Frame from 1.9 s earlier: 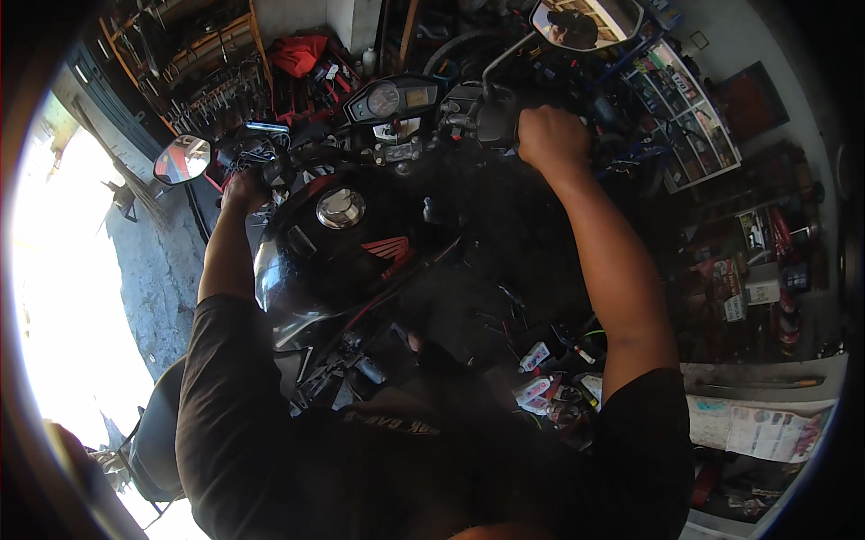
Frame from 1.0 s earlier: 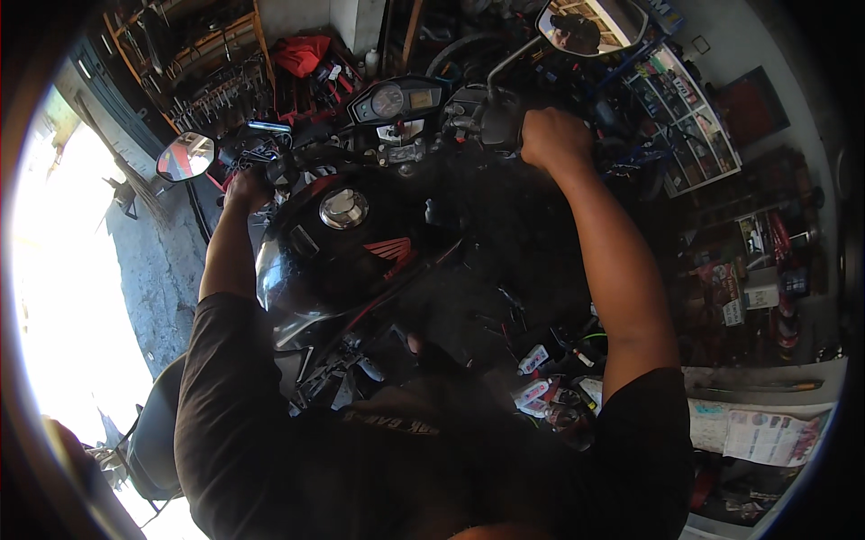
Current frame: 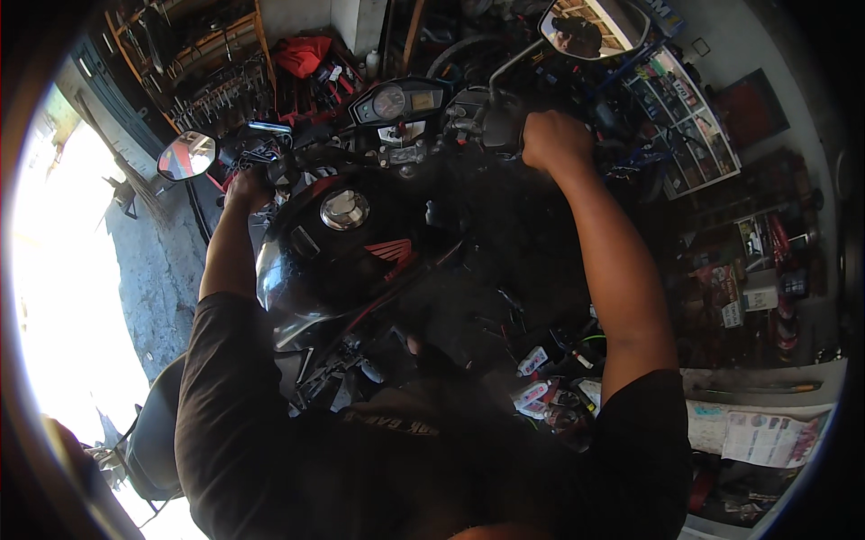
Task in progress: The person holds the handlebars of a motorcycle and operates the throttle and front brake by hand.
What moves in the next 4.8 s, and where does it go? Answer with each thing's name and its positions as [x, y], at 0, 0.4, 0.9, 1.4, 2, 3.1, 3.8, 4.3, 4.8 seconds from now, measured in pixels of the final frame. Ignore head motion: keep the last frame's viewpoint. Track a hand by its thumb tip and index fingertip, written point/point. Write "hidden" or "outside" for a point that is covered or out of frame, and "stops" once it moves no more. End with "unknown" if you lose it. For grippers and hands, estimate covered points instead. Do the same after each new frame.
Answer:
black Honda motorcycle: [353, 234] [352, 235] [351, 234] [352, 233] [351, 235] [336, 236] [397, 229] [408, 226] [425, 216]
left hand: [266, 187]/[265, 174] [266, 188]/[265, 175] [266, 189]/[265, 175] [265, 188]/[263, 174] [267, 190]/[265, 176] [273, 181]/[241, 153] [386, 136]/[385, 124] [364, 138]/[367, 128] [367, 142]/[364, 135]
right hand: [539, 147]/[538, 140] [539, 143]/[537, 139] [537, 143]/[536, 141] [539, 146]/[536, 141] [538, 135]/[537, 139] [516, 127]/[511, 126] [507, 123]/[502, 125] [511, 119]/[505, 119] [508, 131]/[507, 133]

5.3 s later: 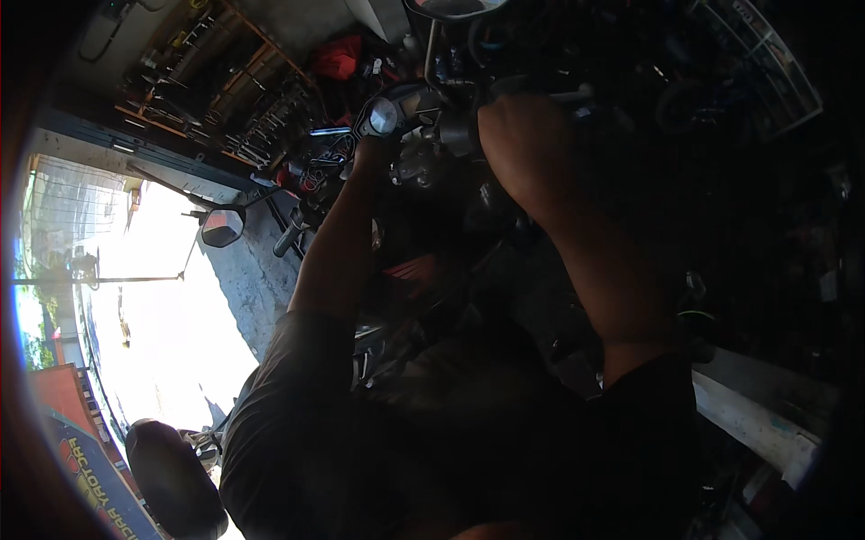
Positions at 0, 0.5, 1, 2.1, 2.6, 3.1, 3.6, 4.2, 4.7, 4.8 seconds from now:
ignition key with red head: hidden hidden [407, 135] [391, 151] stops
left hand: [397, 148]/[395, 144] [426, 131]/[417, 129] [426, 135]/[417, 133] [320, 216]/[316, 209] stops
right hand: [506, 130]/[504, 135] [525, 124]/[524, 121] [533, 128]/[532, 121] [514, 178]/[557, 129] [499, 181]/[550, 132] stops

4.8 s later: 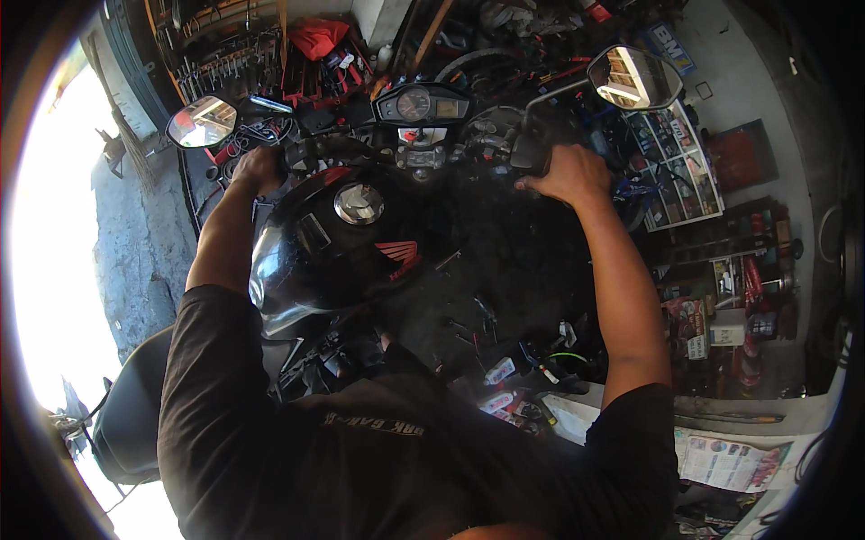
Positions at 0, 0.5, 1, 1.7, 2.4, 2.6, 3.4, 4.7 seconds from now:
right hand: [524, 189]/[559, 173] [524, 188]/[559, 172] [523, 187]/[559, 168] [554, 172]/[560, 166] [554, 175]/[558, 172] [552, 170]/[555, 163] stops

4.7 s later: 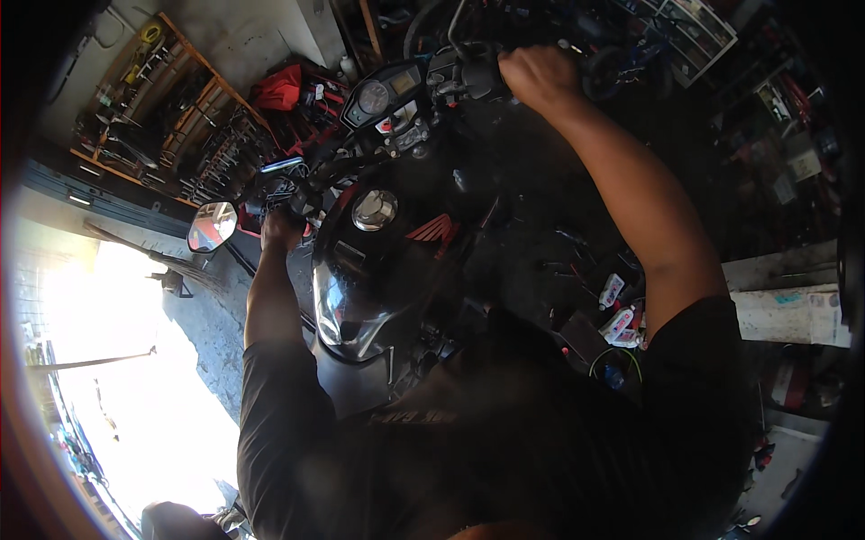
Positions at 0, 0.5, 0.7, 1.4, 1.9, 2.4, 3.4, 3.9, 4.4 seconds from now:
black Honda motorcycle: [383, 236] [383, 236] [383, 237] [383, 237] [382, 236] [382, 236] [385, 244] [364, 251] [386, 240]
right hand: [522, 79]/[519, 76] [526, 85]/[520, 77] [525, 86]/[520, 79] [526, 86]/[518, 76] [522, 75]/[518, 75] [526, 87]/[520, 77] [535, 68]/[537, 63] unknown

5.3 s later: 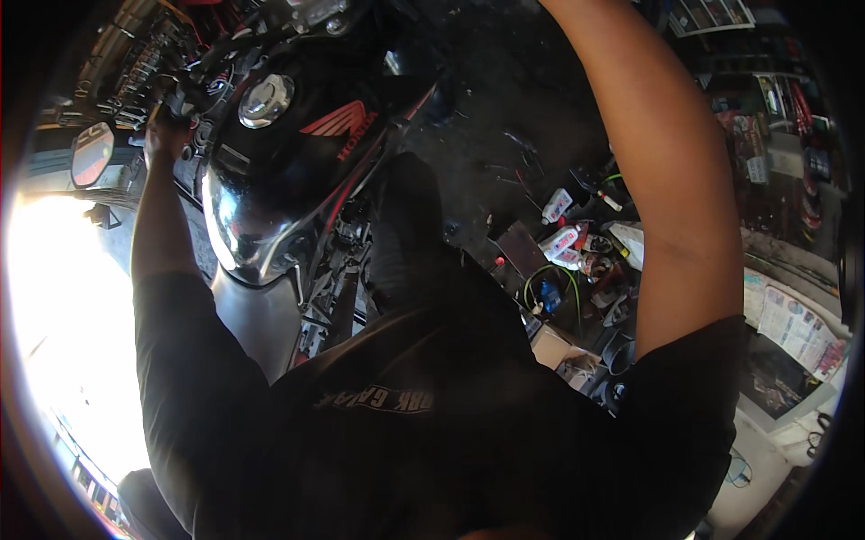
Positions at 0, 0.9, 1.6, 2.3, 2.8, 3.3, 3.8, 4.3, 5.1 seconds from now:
black Honda motorcycle: [284, 132] [292, 155] [299, 153] [289, 134] [285, 127] [285, 128] [306, 122] stops
left hand: [186, 115]/[171, 112] [191, 111]/[184, 98] [186, 110]/[183, 97] [197, 111]/[181, 94] [187, 116]/[184, 107] stops
right hand: outside outside outside outside outside outside [309, 18]/outside outside outside

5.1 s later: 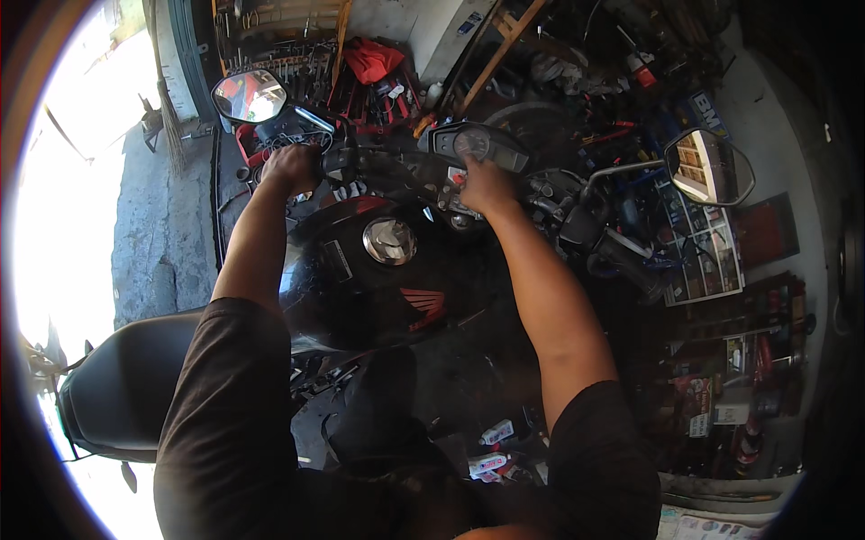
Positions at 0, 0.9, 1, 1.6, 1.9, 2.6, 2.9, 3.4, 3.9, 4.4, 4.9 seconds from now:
right hand: [466, 186]/[468, 170] [453, 191]/[463, 167] [482, 213]/[498, 176] [571, 260]/[607, 250] [573, 258]/[606, 250] [555, 256]/[598, 249] [557, 258]/[598, 250] stops

